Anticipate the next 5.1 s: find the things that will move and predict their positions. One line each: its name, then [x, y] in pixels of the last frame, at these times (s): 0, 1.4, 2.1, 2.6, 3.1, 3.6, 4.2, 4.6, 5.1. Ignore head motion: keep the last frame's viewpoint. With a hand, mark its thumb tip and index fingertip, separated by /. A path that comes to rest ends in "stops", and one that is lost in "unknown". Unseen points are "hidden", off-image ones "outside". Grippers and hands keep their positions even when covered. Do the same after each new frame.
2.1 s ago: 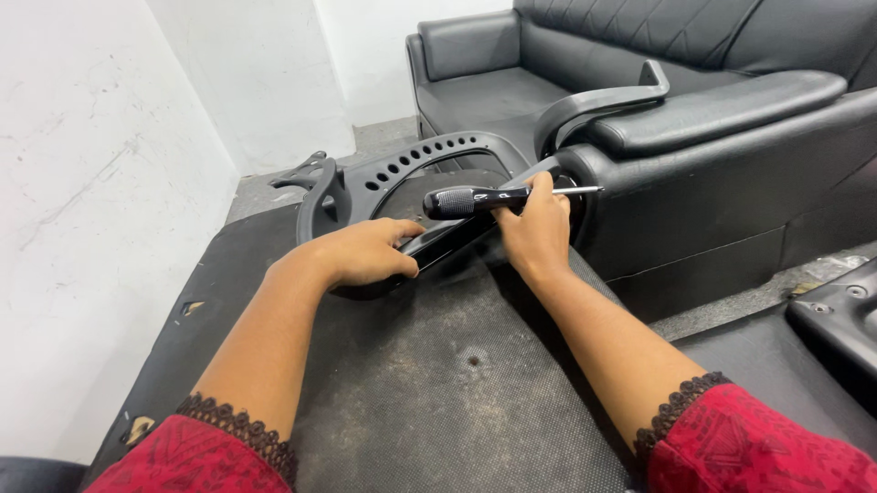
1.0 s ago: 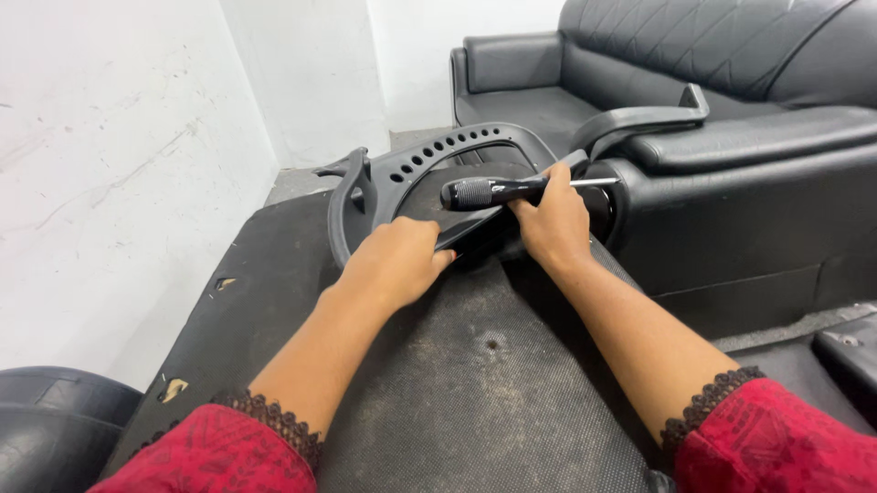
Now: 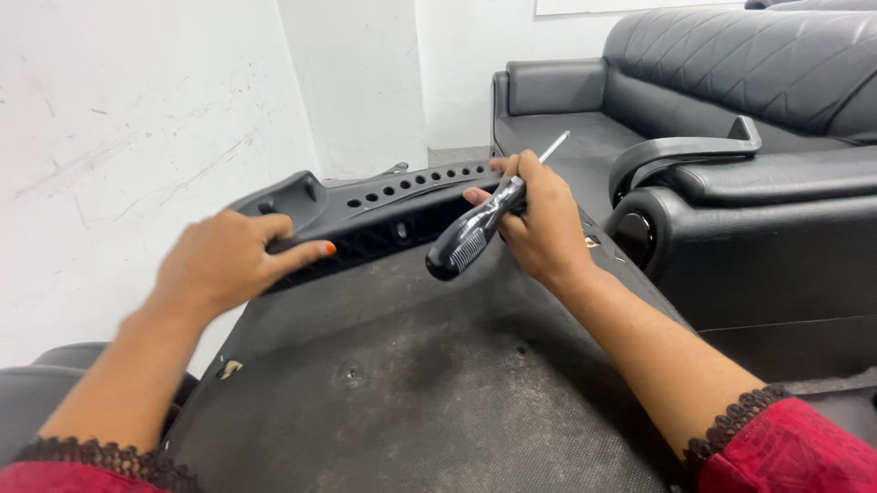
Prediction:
black plastic loop armrest with lattice bracket: [377, 219] [376, 277] [384, 254] [302, 245] [240, 179] [147, 121] [179, 148] [239, 200] [229, 237]
black-handled screwdriver with textured grip: [493, 212] [305, 272] [401, 206] [339, 277] [371, 294] [370, 300] [372, 305] [376, 307] [406, 303]
black chair seat cushion: [438, 363] [438, 363] [438, 363] [438, 363] [438, 363] [438, 363] [438, 363] [438, 363] [498, 325]
left hand: [328, 256]/[282, 268] [251, 285]/[268, 299] [264, 225]/[228, 231] [174, 204]/[142, 208] [132, 114]/[31, 91] outside [184, 67]/outside [268, 139]/[194, 41] [259, 178]/[189, 114]
right hand: [467, 197]/[509, 193] [323, 290]/[328, 279] [357, 233]/[361, 258] [335, 272]/[360, 269] [364, 278]/[380, 265] [358, 291]/[380, 276] [372, 294]/[383, 278] [380, 294]/[385, 280] [413, 290]/[411, 276]

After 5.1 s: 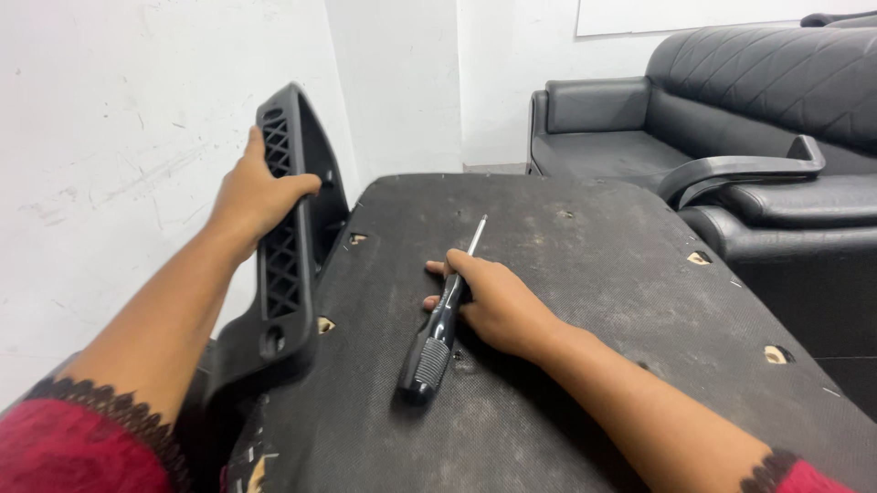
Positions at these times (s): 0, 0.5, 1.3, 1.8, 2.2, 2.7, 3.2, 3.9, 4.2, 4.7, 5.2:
black plastic loop armrest with lattice bracket: [284, 246] [237, 278] [298, 284] [315, 287] [319, 321] [312, 314] [310, 296] [368, 217] [407, 168] [457, 140] [456, 215]
black-handled screwdriver with textured grip: [444, 312] [459, 316] [460, 312] [434, 304] [436, 303] [432, 304] [434, 316] [427, 334] [429, 338] [486, 367] [486, 367]
black chair seat cushion: [534, 336] [574, 317] [567, 318] [540, 319] [533, 325] [526, 331] [530, 346] stops
left hand: [312, 193]/[254, 137] [307, 206]/[274, 179] [351, 235]/[334, 205] [357, 251]/[339, 225] [354, 292]/[329, 244] [367, 302]/[321, 261] [305, 334]/[270, 356] [334, 222]/[327, 241] [369, 175]/[362, 193] [408, 163]/[385, 185] [448, 228]/[424, 243]
right hand: [451, 300]/[449, 287] [433, 296]/[474, 284] [439, 292]/[471, 283] [441, 290]/[437, 264] [425, 296]/[438, 270] [418, 295]/[438, 270] [461, 300]/[424, 267] [468, 289]/[442, 255] [463, 291]/[445, 243] [476, 253]/[520, 163] [502, 263]/[488, 202]

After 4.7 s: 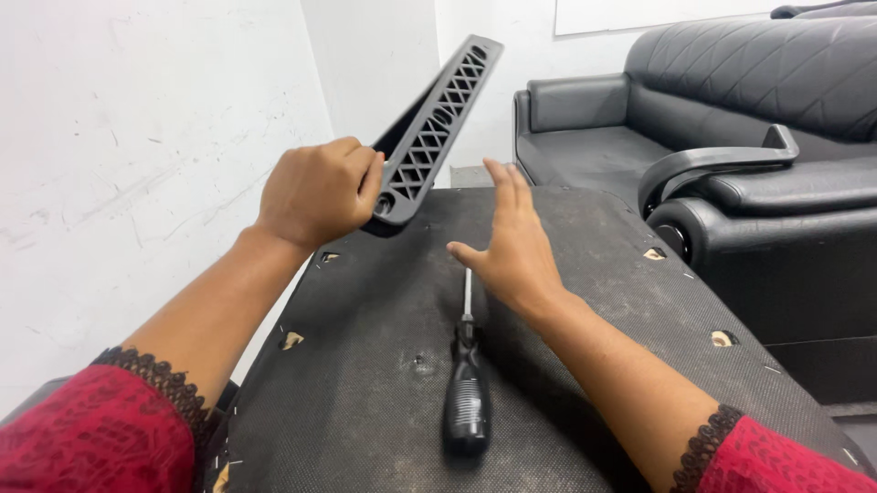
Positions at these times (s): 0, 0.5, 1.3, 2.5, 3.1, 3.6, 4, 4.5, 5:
black plastic loop armrest with lattice bracket: [428, 137] [430, 212] [454, 224] [558, 151] [624, 207] [619, 223] [630, 246] [614, 241] [607, 245]
black-handled screwdriver with textured grip: [466, 363] [466, 363] [563, 368] [470, 328] [439, 310] [453, 303] [462, 300] [467, 294] [506, 276]
black chair seat cushion: [500, 342] [500, 342] [500, 342] [444, 346] [422, 334] [437, 333] stops
left hand: [379, 161]/[357, 184] [421, 226]/[398, 242] [509, 365]/[546, 332] [465, 350]/[468, 310] [435, 332]/[430, 302] [449, 319]/[443, 294] [461, 316]/[451, 290] [469, 310]/[453, 289] [524, 288]/[499, 274]
right hand: [452, 250]/[492, 158] [480, 259]/[463, 198] [479, 281]/[473, 234] [540, 190]/[574, 148] [574, 220]/[625, 199] [556, 229]/[602, 228] [573, 247]/[623, 247] [573, 250]/[607, 232] [566, 237]/[599, 247]

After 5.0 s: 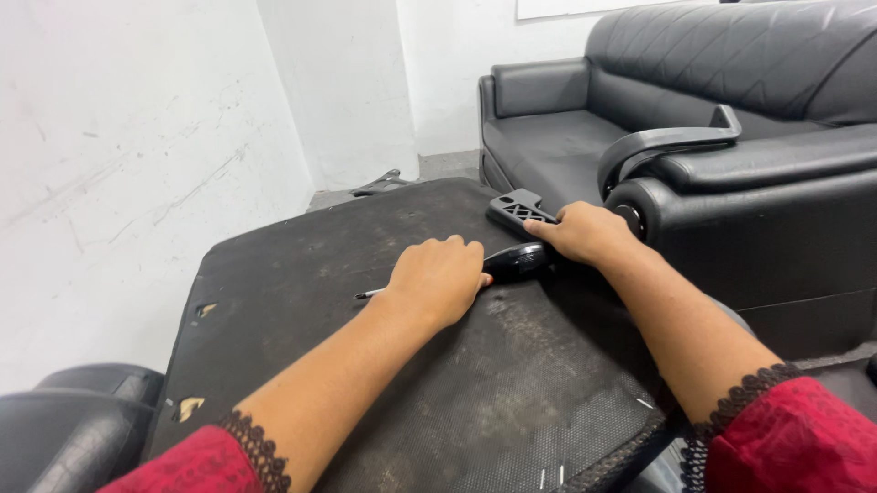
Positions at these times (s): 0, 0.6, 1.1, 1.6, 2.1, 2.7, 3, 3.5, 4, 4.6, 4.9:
black plastic loop armrest with lattice bracket: [569, 236] [582, 257] [575, 264] [588, 273] [591, 271] [608, 284] [607, 287] [609, 286] [608, 288] [634, 293] [638, 293]
black-handled screwdriver with textured grip: [473, 271] [469, 276] [471, 280] [493, 267] [581, 301] [609, 264] [605, 261] [598, 261] [612, 268] [623, 264] [629, 266]
left hand: [489, 282]/[464, 270] [482, 289]/[462, 272] [485, 292]/[469, 272] [485, 277]/[467, 274] [569, 311]/[551, 310] [598, 280]/[603, 257] [596, 278]/[607, 247] [593, 275]/[594, 248] [613, 297]/[625, 261] [637, 300]/[651, 257] [645, 303]/[658, 263]
right hand: [529, 230]/[562, 238] [567, 267]/[583, 256] [562, 272]/[599, 260] [597, 242]/[602, 260] [656, 229]/[626, 234] [641, 212]/[618, 234] [632, 220]/[615, 235] [618, 236]/[606, 241] [640, 226]/[628, 233] [676, 243]/[659, 258] [689, 242]/[671, 258]

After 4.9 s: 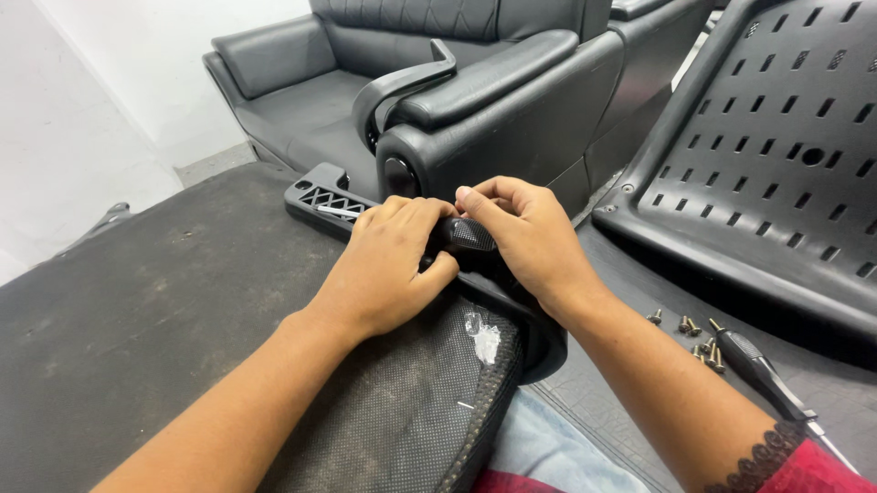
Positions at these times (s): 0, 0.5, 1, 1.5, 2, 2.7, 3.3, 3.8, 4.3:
black plastic loop armrest with lattice bracket: [441, 253] [449, 258] [463, 256] [492, 239] [498, 242] [495, 244] [481, 244] [441, 255] [422, 249]
black-handled screwdriver with textured grip: [425, 230] [435, 229] [451, 224] [487, 216] [490, 211] [487, 214] [476, 220] [419, 229] [381, 225]
small metal bolt: hidden hidden hidden hidden hidden [663, 329] [601, 278] [513, 227] [482, 238]
left hand: [450, 262]/[448, 217] [456, 261]/[453, 218] [465, 252]/[479, 200] [493, 240]/[513, 195] [494, 236]/[516, 193] [491, 241]/[511, 197] [472, 242]/[500, 196] [429, 254]/[448, 210] [389, 241]/[405, 211]
right hand: [464, 191]/[457, 209] [471, 190]/[463, 205] [490, 174]/[479, 192] [629, 291]/[645, 273] [638, 334]/[661, 302] [653, 351]/[662, 328] [602, 267]/[597, 265] [508, 235]/[495, 224] [479, 240]/[481, 219]

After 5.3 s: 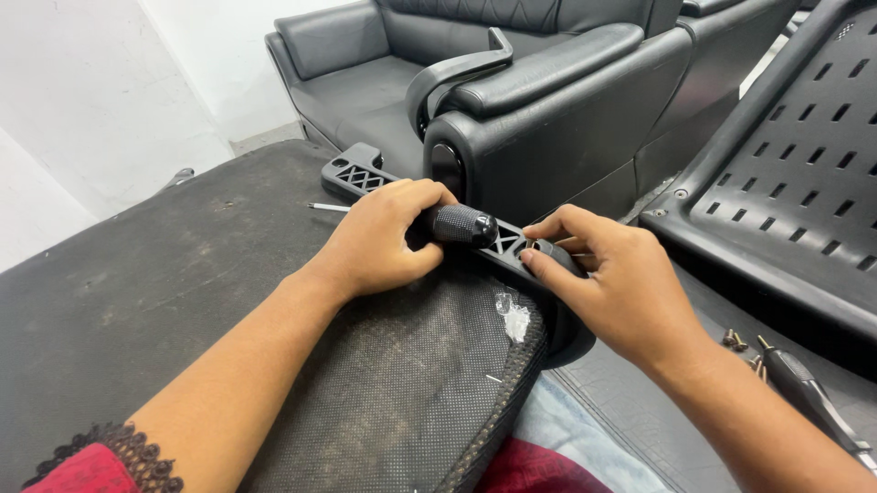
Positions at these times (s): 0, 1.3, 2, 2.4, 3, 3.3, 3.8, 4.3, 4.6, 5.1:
black plastic loop armrest with lattice bracket: [466, 240] [432, 231] [417, 223] [396, 206] stops
black-handled screwdriver with textured grip: [425, 220] [395, 218] [371, 214] [354, 209] stops
black chair seat cushion: [260, 322] [248, 321] [239, 326] [238, 331] [231, 334] stops
small metal bolt: [529, 246] [493, 239] [470, 229] [450, 209] stops
left hand: [438, 243]/[449, 214] [410, 237]/[420, 209] [383, 234]/[386, 207] [373, 225]/[372, 199] [381, 221]/[376, 195] [386, 223]/[382, 194] [371, 223]/[375, 193] stops
right hand: [524, 257]/[527, 235] [480, 269]/[497, 229] [464, 252]/[473, 221] [445, 223]/[448, 199] [456, 201]/[442, 189] [454, 208]/[462, 205] [458, 200]/[448, 190] [446, 202]/[461, 200] [458, 197]/[452, 196] [454, 211]/[461, 192]

